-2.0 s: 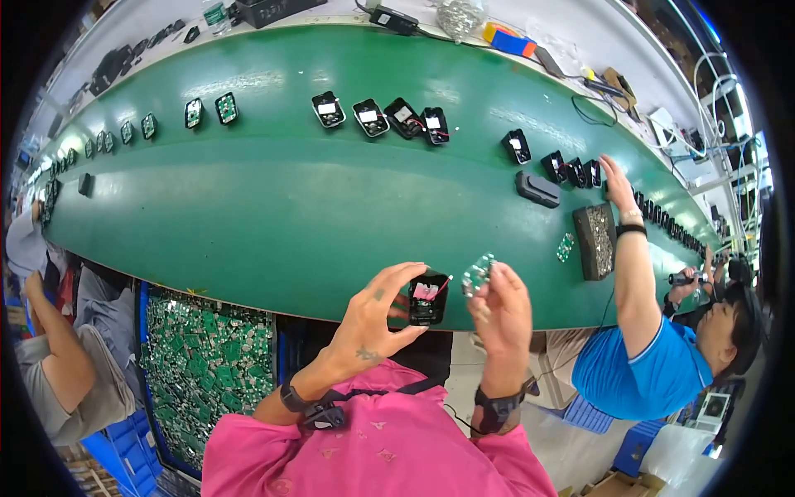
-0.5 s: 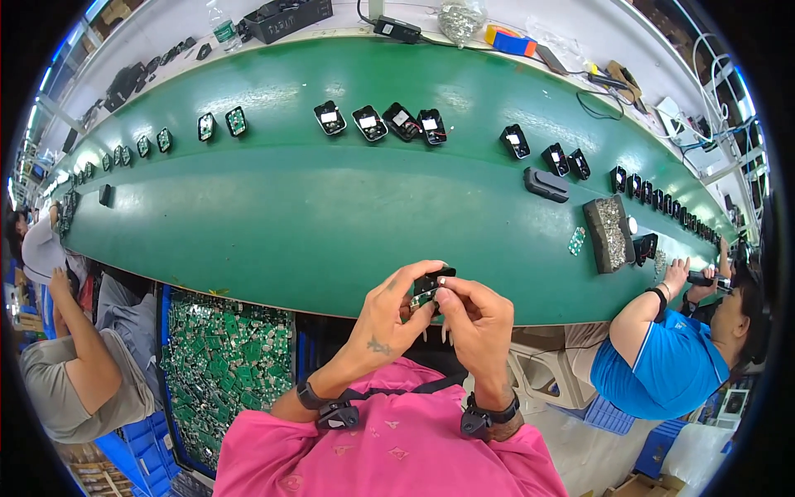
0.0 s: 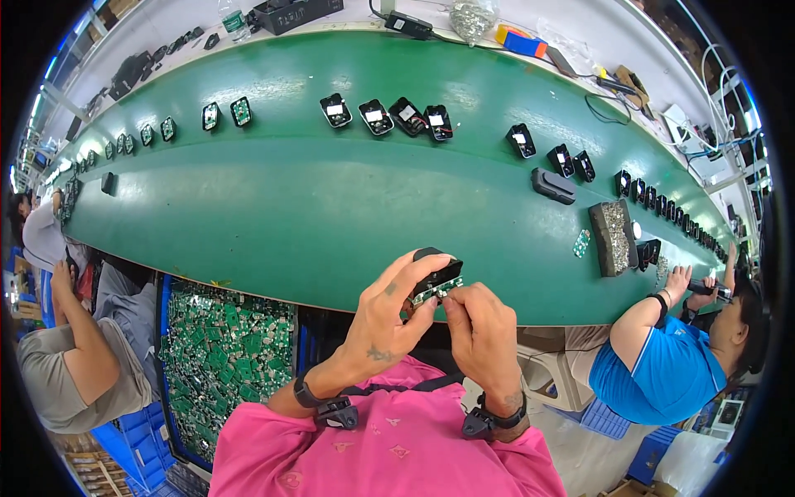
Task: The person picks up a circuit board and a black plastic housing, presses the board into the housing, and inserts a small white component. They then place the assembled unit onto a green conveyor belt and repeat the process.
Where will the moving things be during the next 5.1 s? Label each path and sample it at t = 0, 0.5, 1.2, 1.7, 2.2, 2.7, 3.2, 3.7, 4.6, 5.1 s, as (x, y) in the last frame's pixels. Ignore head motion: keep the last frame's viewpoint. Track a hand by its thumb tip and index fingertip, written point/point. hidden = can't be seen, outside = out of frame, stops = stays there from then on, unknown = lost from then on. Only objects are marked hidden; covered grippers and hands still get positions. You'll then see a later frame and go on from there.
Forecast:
black plastic housing: (436, 273) (453, 275) (468, 270) (471, 271) (483, 276) (467, 280) (451, 295) (495, 282) (499, 273) (506, 266)
green circuit board: (437, 291) (453, 295) (468, 291) (480, 290) (485, 297) (470, 296) (463, 304) (489, 311) (496, 275) (505, 265)
left hand: (427, 301)/(439, 257) (436, 305)/(457, 261) (446, 302)/(467, 258) (446, 299)/(472, 261) (455, 304)/(478, 265) (467, 307)/(469, 256) (459, 309)/(461, 256) (466, 293)/(480, 255) (466, 279)/(467, 253) (466, 272)/(468, 248)
right hand: (452, 300)/(456, 300) (457, 311)/(462, 308) (466, 304)/(468, 299) (467, 303)/(470, 300) (474, 304)/(476, 302) (477, 294)/(482, 293) (486, 280)/(484, 289) (488, 295)/(491, 307) (477, 279)/(487, 276) (488, 281)/(494, 278)

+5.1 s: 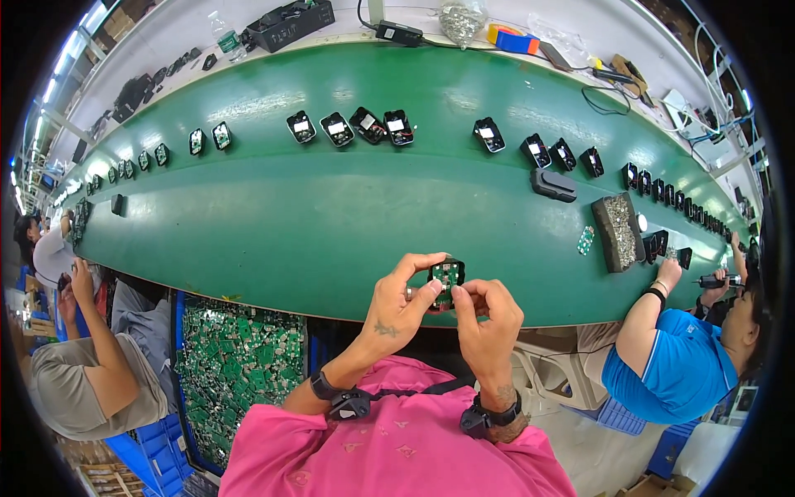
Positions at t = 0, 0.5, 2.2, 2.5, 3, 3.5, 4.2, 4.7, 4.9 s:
black plastic housing: (446, 281) (440, 273) (261, 126) stops
green circuit board: (445, 280) (438, 272) (260, 124) stops
black plastic housing: (301, 128) (301, 128) (396, 226) (432, 258) (452, 275) (460, 268) (462, 273) stops
green circuit board: (585, 240) (585, 240) (552, 270) (496, 289) (465, 291) (459, 279) (491, 281) (489, 276) (480, 286)
left hand: (434, 283)/(437, 259) (431, 275)/(433, 254) (423, 251)/(396, 198) (455, 287)/(428, 224) (465, 310)/(458, 242) (461, 283)/(460, 246) (454, 291)/(460, 244) (459, 289)/(466, 248) (456, 289)/(464, 250)
right hand: (458, 293)/(465, 289) (445, 271)/(451, 249) (563, 258)/(561, 256) (504, 269)/(500, 259) (468, 280)/(471, 272) (479, 272)/(485, 265) (507, 272)/(500, 277) (506, 271)/(499, 279) (498, 278)/(495, 287)

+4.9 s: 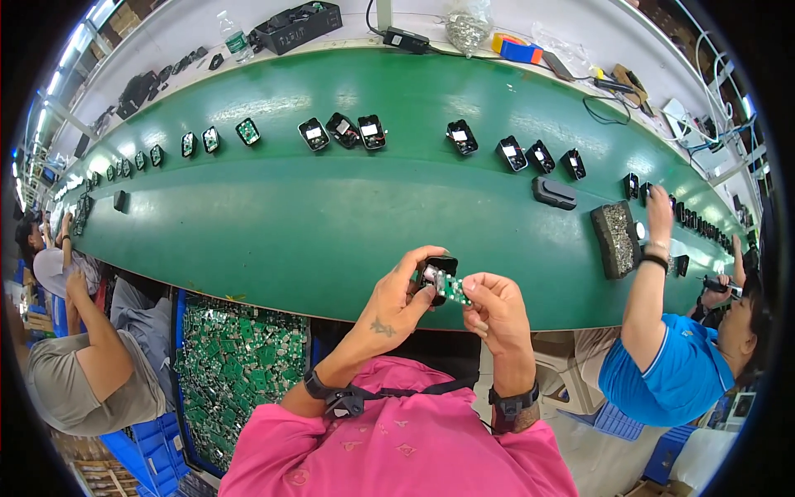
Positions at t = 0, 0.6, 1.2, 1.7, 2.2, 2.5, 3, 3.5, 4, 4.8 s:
black plastic housing: (436, 277) (444, 275) (439, 269) (443, 271) (453, 273) (458, 276) (461, 271) (475, 274) (470, 272) (482, 278)
green circuit board: (451, 288) (432, 312) (458, 302) (461, 299) (454, 285) (452, 288) (467, 288) (475, 297) (473, 290) (503, 276)
left hand: (429, 291)/(437, 254) (440, 289)/(445, 254) (438, 285)/(441, 247) (441, 288)/(444, 249) (449, 294)/(451, 249) (453, 298)/(458, 254) (457, 301)/(462, 250) (463, 305)/(480, 260) (461, 302)/(476, 261) (484, 299)/(487, 256)
right hand: (471, 281)/(468, 290) (456, 309)/(452, 308) (484, 286)/(479, 295) (487, 288)/(482, 295) (482, 281)/(482, 281) (474, 290)/(465, 285) (482, 301)/(485, 300) (487, 306)/(493, 307) (481, 296)/(485, 299) (509, 280)/(503, 289)

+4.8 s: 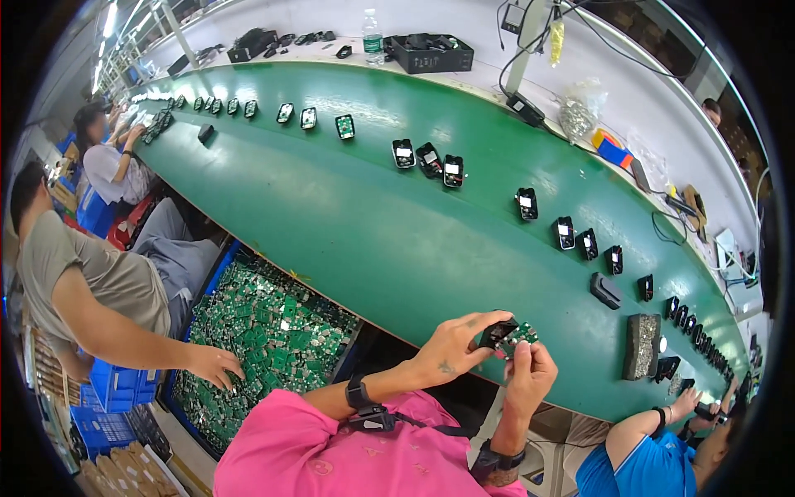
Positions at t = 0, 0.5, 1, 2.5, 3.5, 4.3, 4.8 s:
black plastic housing: (498, 334) (504, 324) (499, 330) (449, 271) (351, 128) stops
green circuit board: (517, 339) (498, 338) (496, 337) (449, 268) (350, 127) stops
black plastic housing: (404, 154) (404, 154) (404, 154) (404, 154) (426, 133) (397, 195) (397, 195)
left hand: (492, 351)/(510, 314) (484, 337)/(507, 309) (484, 329)/(495, 303) (437, 264)/(442, 245) (215, 317)/(215, 314) (303, 307)/(275, 296) (298, 351)/(282, 332)
right hand: (520, 342)/(512, 349) (506, 338)/(507, 348) (504, 335)/(507, 350) (450, 269)/(460, 247) (416, 146)/(436, 129) (326, 331)/(334, 301) (303, 373)/(300, 352)

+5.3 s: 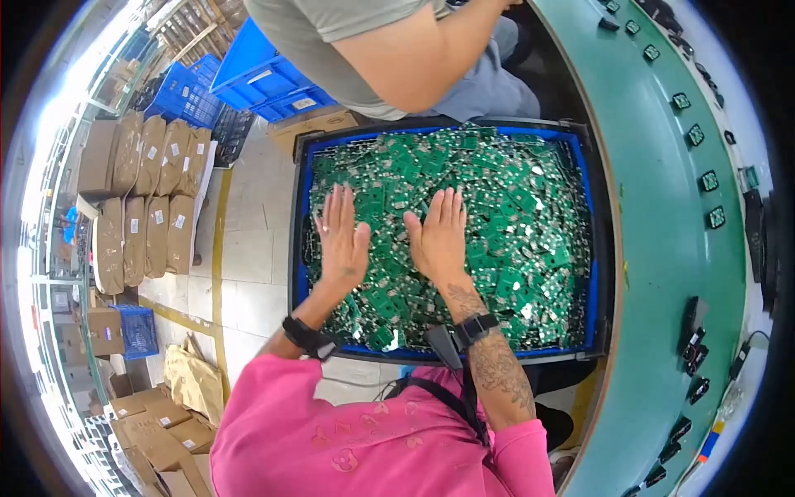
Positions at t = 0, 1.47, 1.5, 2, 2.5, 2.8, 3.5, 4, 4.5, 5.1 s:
black plastic housing: (694, 314) (694, 314) (694, 314) (694, 314) (694, 314) (694, 314) (694, 314) (693, 299) (642, 410) (631, 445)
bunch of green circuit boards: hidden (412, 248) (417, 245) (523, 243) (603, 461) (596, 467) (612, 484) stops
left hand: (365, 226)/(348, 191) (435, 220)/(420, 175) (442, 219)/(428, 172) (608, 270)/(635, 212) (613, 496)/(639, 489) outside/(623, 491) (660, 363)/(687, 330) (682, 317)/(705, 285) (625, 425)/(657, 392) (618, 445)/(631, 448)
right hand: (411, 219)/(443, 194) (437, 212)/(423, 198) (444, 210)/(428, 195) (555, 225)/(550, 203) (613, 481)/(627, 463) outside (581, 484)/(599, 496) (594, 483)/(610, 491) (614, 468)/(624, 465) (619, 469)/(612, 470)

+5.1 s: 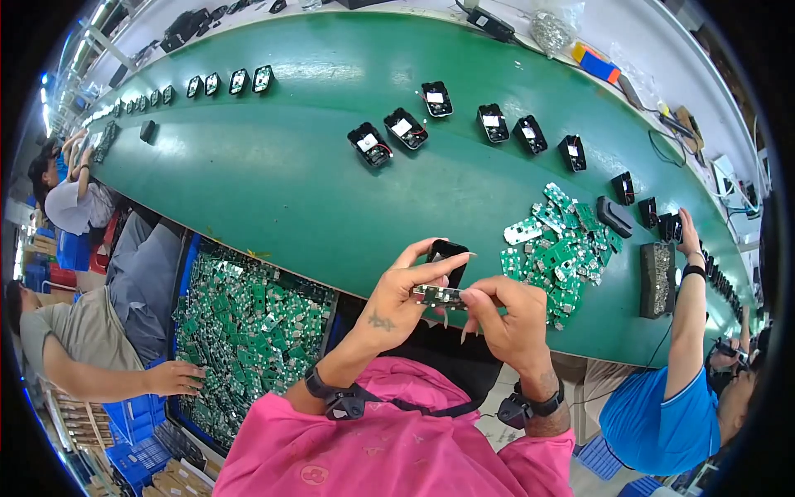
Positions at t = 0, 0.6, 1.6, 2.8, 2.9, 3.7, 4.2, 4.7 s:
black plastic housing: (447, 262) (452, 266) (446, 277) (471, 283) (471, 284) (474, 286) (460, 281) (451, 290)
green circuit board: (439, 296) (453, 293) (458, 285) (475, 304) (475, 305) (479, 304) (462, 296) (466, 301)
left hand: (440, 283)/(462, 257) (445, 301)/(469, 261) (437, 298)/(430, 236) (449, 313)/(465, 247) (449, 314)/(468, 251) (451, 320)/(463, 254) (440, 306)/(452, 251) (450, 318)/(460, 263)
right hand: (466, 293)/(468, 299) (474, 282)/(476, 293) (473, 301)/(472, 295) (481, 317)/(487, 315) (481, 318)/(487, 316) (480, 314)/(485, 322) (473, 302)/(473, 309) (476, 306)/(479, 303)

